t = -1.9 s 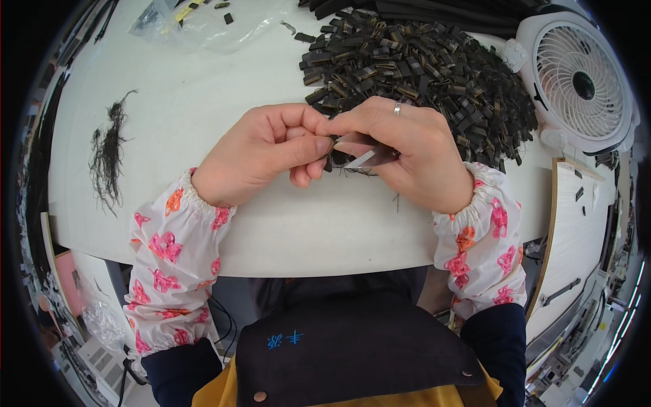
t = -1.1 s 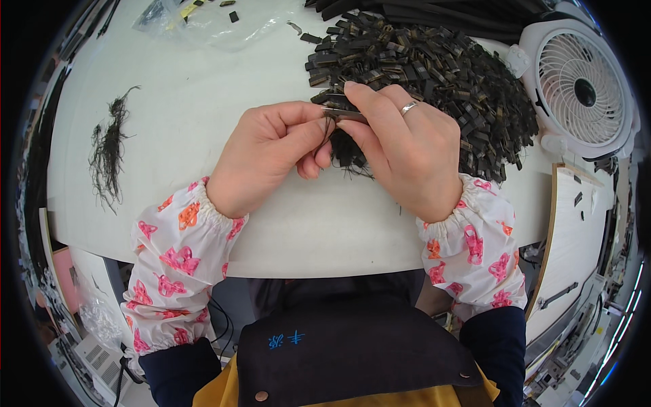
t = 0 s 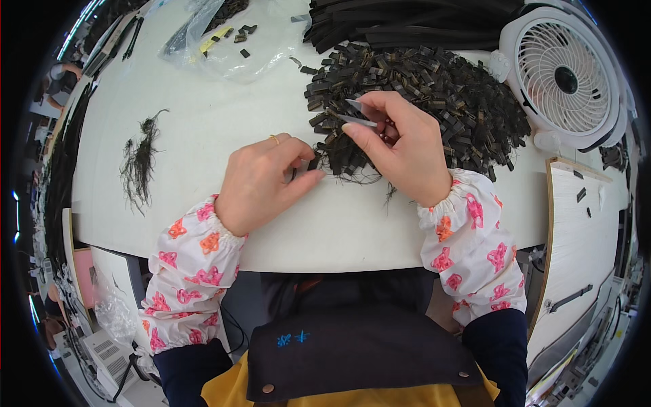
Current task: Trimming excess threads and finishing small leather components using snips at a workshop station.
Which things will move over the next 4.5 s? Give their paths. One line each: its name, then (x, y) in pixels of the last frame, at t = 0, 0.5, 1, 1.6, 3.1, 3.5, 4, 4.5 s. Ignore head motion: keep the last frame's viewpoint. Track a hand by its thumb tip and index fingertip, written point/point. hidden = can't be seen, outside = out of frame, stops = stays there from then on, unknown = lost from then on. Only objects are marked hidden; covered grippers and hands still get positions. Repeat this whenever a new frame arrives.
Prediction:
metal thread snips: (368, 117) (355, 150) (356, 162) (383, 137) (341, 129) (340, 131) (365, 148) (344, 129)
small dark leather loop: (313, 163) (311, 154) (321, 161) (301, 148) (318, 128) (326, 137) (330, 151) (320, 127)
left hand: (304, 160)/(299, 151) (295, 161)/(301, 146) (309, 167)/(311, 154) (289, 155)/(288, 151) (311, 129)/(314, 132) (316, 137)/(319, 141) (331, 155)/(340, 155) (311, 132)/(320, 132)
right hand: (347, 129)/(364, 105) (334, 156)/(331, 121) (333, 172)/(335, 159) (342, 147)/(341, 114) (345, 139)/(342, 109) (353, 149)/(341, 119) (339, 153)/(338, 136) (347, 139)/(343, 110)

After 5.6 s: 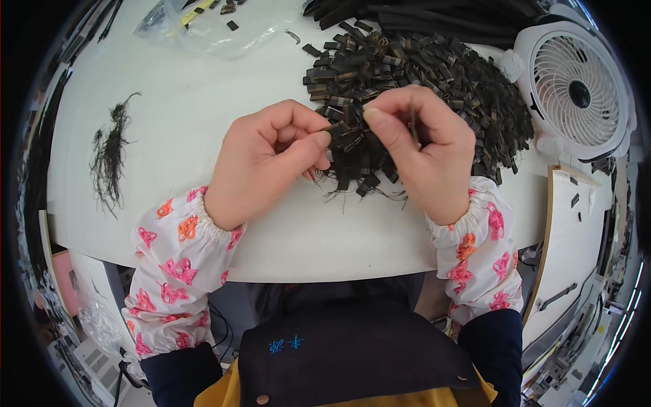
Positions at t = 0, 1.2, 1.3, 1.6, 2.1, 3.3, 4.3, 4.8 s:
metal thread snips: (413, 124) (396, 103) (392, 102) (393, 116) (363, 134) (378, 146) (369, 110) (363, 109)
small dark leather loop: (335, 130) (253, 74) (256, 63) hidden hidden hidden hidden hidden
small tuft of black thread: hidden (309, 161) (309, 161) (309, 161) (169, 120) (164, 116) stops
small dark leather loop: hidden hidden hidden hidden hidden (319, 149) (339, 108) (345, 115)
left hand: (321, 135)/(324, 130) (232, 76)/(233, 71) (233, 70)/(235, 64) (291, 127)/(296, 98) (169, 120)/(174, 104) (301, 155)/(303, 146) (332, 107)/(334, 109) (335, 118)/(340, 121)
right hand: (369, 113)/(374, 107) (372, 109)/(391, 81) (368, 110)/(386, 82) (364, 122)/(384, 89) (357, 139)/(344, 111) (360, 147)/(359, 130) (371, 121)/(377, 91) (370, 130)/(370, 101)

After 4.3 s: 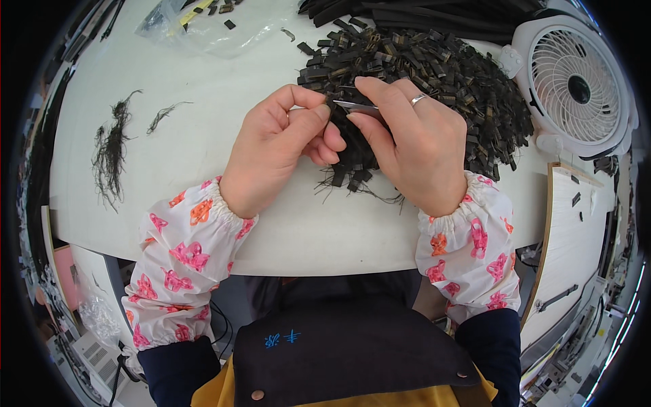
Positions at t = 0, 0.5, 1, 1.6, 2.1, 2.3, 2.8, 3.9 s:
metal thread snips: (360, 108) (354, 107) (374, 129) (356, 109) (388, 85) (401, 82) (363, 131) (353, 154)
small dark leather loop: (331, 106) (337, 113) (340, 123) (332, 105) (309, 64) hidden hidden hidden
small dark leather loop: hidden hidden hidden hidden hidden hidden (289, 114) (317, 105)
left hand: (323, 105)/(326, 107) (326, 116)/(331, 119) (338, 126)/(347, 124) (323, 108)/(335, 109) (291, 66)/(302, 57) (239, 37)/(245, 19) (278, 121)/(285, 103) (301, 115)/(309, 108)
right hand: (362, 119)/(367, 88) (362, 128)/(360, 98) (356, 131)/(353, 105) (355, 115)/(359, 88) (372, 91)/(384, 73) (381, 89)/(397, 67) (343, 145)/(355, 110) (342, 147)/(340, 138)

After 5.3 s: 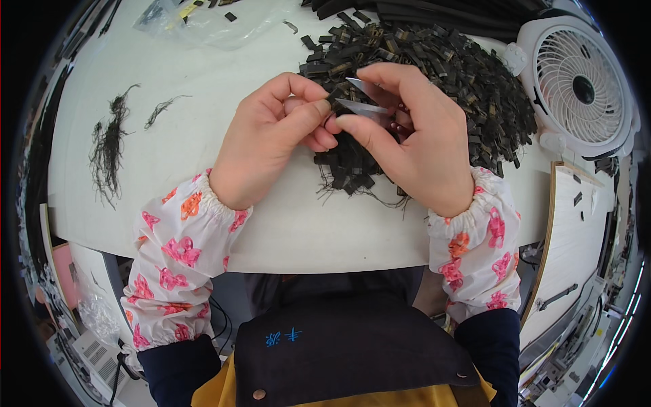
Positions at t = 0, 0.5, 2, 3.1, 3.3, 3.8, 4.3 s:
metal thread snips: (374, 104) (384, 112) (355, 128) (346, 157) (397, 113) (367, 100) (357, 97)
small dark leather loop: hidden hidden (308, 97) (317, 72) (319, 83) (331, 92) (336, 103)
left hand: (319, 99)/(322, 99) (338, 116)/(345, 112) (294, 104)/(299, 89) (304, 77)/(313, 78) (313, 86)/(317, 88) (324, 99)/(324, 97) (322, 110)/(323, 103)
right hand: (364, 116)/(361, 74) (353, 116)/(362, 92) (335, 143)/(346, 99) (337, 151)/(336, 133) (343, 123)/(376, 78) (360, 113)/(371, 79) (356, 116)/(366, 86)

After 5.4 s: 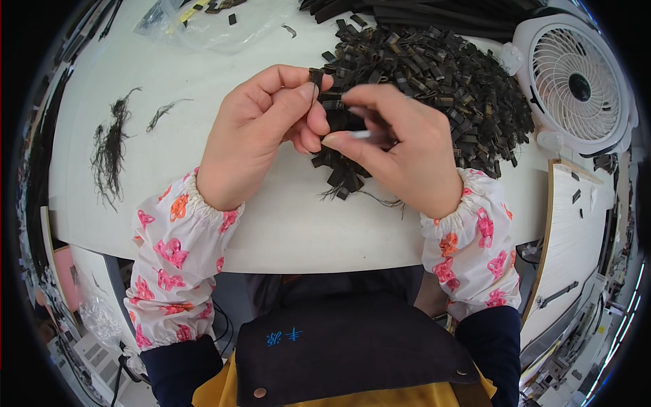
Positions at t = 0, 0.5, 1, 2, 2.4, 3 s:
metal thread snips: (370, 130) (356, 104) (402, 80) (404, 110) (381, 137) (370, 146)
small dark leather loop: (315, 78) (332, 95) (312, 96) hidden hidden hidden
small dark leather loop: hidden hidden hidden (316, 119) (308, 133) (304, 125)
left hand: (311, 84)/(330, 88) (325, 97)/(335, 107) (299, 98)/(306, 89) (306, 133)/(317, 105) (290, 140)/(300, 122) (287, 132)/(284, 126)
right hand: (336, 135)/(359, 106) (361, 113)/(366, 85) (381, 88)/(395, 65) (357, 109)/(366, 85) (353, 139)/(355, 129) (353, 145)/(348, 129)

